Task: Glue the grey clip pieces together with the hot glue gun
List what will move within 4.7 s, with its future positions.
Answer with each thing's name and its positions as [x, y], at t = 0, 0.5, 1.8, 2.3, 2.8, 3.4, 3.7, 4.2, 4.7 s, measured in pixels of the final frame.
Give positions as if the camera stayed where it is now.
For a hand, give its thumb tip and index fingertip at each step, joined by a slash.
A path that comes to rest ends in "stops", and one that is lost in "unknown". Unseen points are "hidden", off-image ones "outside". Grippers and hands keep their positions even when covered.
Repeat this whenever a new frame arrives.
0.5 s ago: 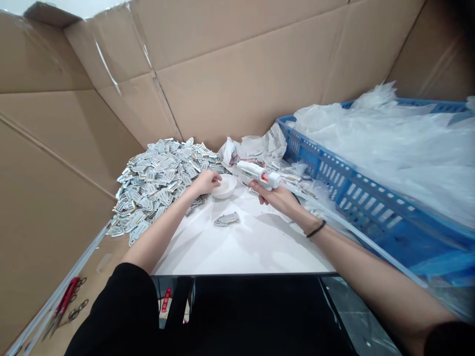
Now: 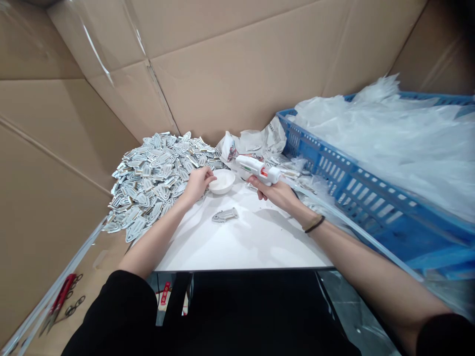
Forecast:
white hot glue gun: [258, 169] [259, 169] [257, 175] [249, 188] stops
grey clip piece: [225, 215] [225, 215] [215, 190] stops
left hand: [216, 178]/[214, 179] [221, 194]/[228, 194] [217, 177]/[215, 183] [219, 180]/[216, 185] [215, 178]/[213, 185] [218, 182]/[215, 185] stops
right hand: [248, 177]/[250, 186] [249, 178]/[251, 186] [244, 183]/[246, 188] [238, 196]/[241, 197] [239, 196]/[241, 197] [239, 198]/[249, 201] stops

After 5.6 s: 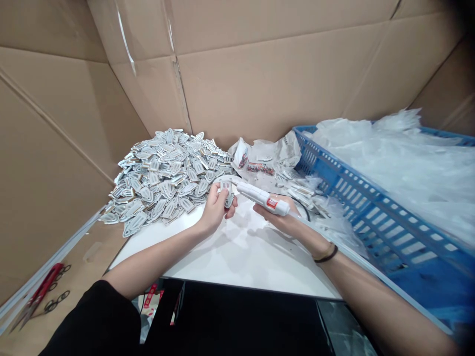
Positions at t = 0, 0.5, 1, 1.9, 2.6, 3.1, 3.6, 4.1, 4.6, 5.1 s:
white hot glue gun: [263, 199] [272, 193] [277, 189] [263, 199] [265, 198] [270, 194] [274, 187] [316, 162] [307, 165] [303, 166]
left hand: [231, 187]/[226, 190] [236, 192]/[229, 193] [233, 186]/[228, 187] [236, 188]/[230, 193] [237, 188]/[231, 191] [242, 195]/[238, 197] [195, 166]/[191, 167] [226, 160]/[227, 161] [267, 199]/[267, 201] [264, 200]/[265, 203]
right hand: [252, 206]/[261, 213] [258, 198]/[261, 205] [261, 194]/[260, 200] [252, 206]/[263, 215] [253, 206]/[260, 213] [256, 201]/[259, 207] [262, 193]/[265, 202] [295, 167]/[289, 176] [291, 169]/[287, 184] [288, 169]/[292, 191]

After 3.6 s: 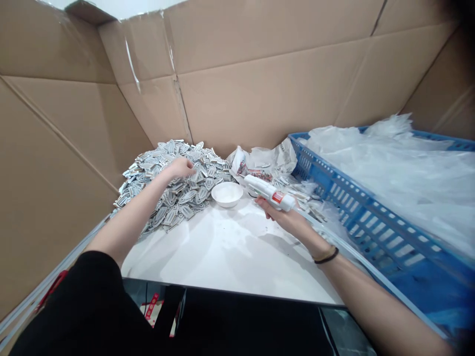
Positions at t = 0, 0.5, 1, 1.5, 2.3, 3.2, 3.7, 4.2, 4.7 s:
white hot glue gun: [269, 193] [307, 168] [299, 171] [295, 173] [287, 177] [283, 177] [279, 185] [281, 180] [280, 181]
grey clip piece: hidden hidden hidden hidden [230, 216] [241, 211] stops
grey clip piece: hidden hidden hidden hidden [235, 217] [246, 222] stops
clear plastic bag: hidden [271, 205] [271, 204] [268, 205] [235, 213] [247, 192] outside outside outside
left hand: [195, 174]/[191, 175] [224, 168]/[225, 169] [264, 204]/[265, 206] [263, 206]/[263, 208] [229, 201]/[229, 205] [233, 183]/[238, 190] [430, 113]/[444, 98] [276, 169]/[275, 171] [243, 219]/[244, 221]
right hand: [258, 199]/[261, 207] [287, 174]/[283, 182] [284, 176]/[282, 189] [281, 176]/[286, 197] [276, 180]/[277, 191] [272, 181]/[271, 191] [268, 186]/[269, 198] [272, 183]/[273, 198] [269, 186]/[270, 199]

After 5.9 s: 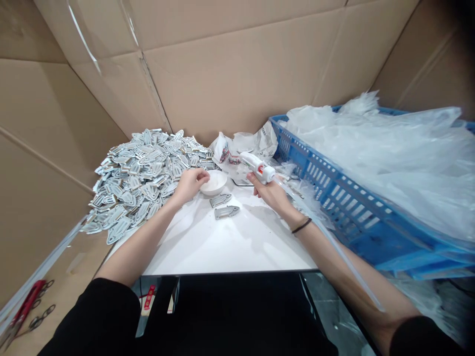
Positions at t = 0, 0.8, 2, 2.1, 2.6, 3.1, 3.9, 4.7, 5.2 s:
grey clip piece: [220, 200] [220, 200] [221, 199] [223, 198] [223, 198] [223, 201] [221, 205] [214, 190] [211, 188]
left hand: [209, 178]/[209, 179] [226, 204]/[223, 207] [213, 195]/[219, 197] [212, 199]/[221, 201] [217, 198]/[229, 194] [217, 204]/[220, 204] [221, 209]/[215, 207] [216, 183]/[220, 190] [218, 184]/[216, 185]

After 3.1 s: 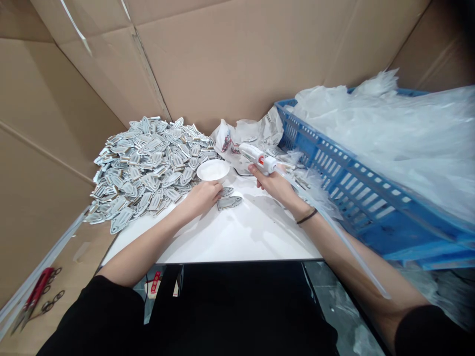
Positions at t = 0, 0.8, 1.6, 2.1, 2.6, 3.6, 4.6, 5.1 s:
white hot glue gun: [258, 158] [257, 159] [257, 159] [258, 159] [250, 169] stops
grey clip piece: [226, 192] [224, 196] [216, 180] [213, 178] [209, 173] stops
left hand: [219, 195]/[222, 195] [223, 200]/[217, 198] [218, 174]/[222, 181] [220, 175]/[218, 176] [218, 173]/[217, 173] [212, 179]/[214, 174] [214, 179]/[211, 172] [217, 175]/[221, 173]
right hand: [248, 166]/[255, 179] [249, 167]/[255, 180] [248, 166]/[253, 180] [247, 167]/[254, 182] [238, 179]/[240, 187] stops

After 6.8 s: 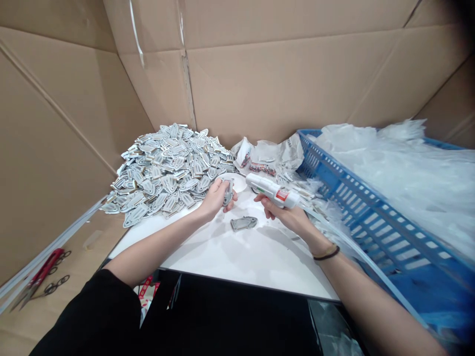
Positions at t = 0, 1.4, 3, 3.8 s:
white hot glue gun: [273, 191] [264, 197] stops
grey clip piece: [228, 193] [231, 193] [231, 186] [235, 186]
right hand: [259, 198]/[257, 203] [253, 204]/[261, 211] [253, 205]/[258, 211] [254, 204]/[268, 213]

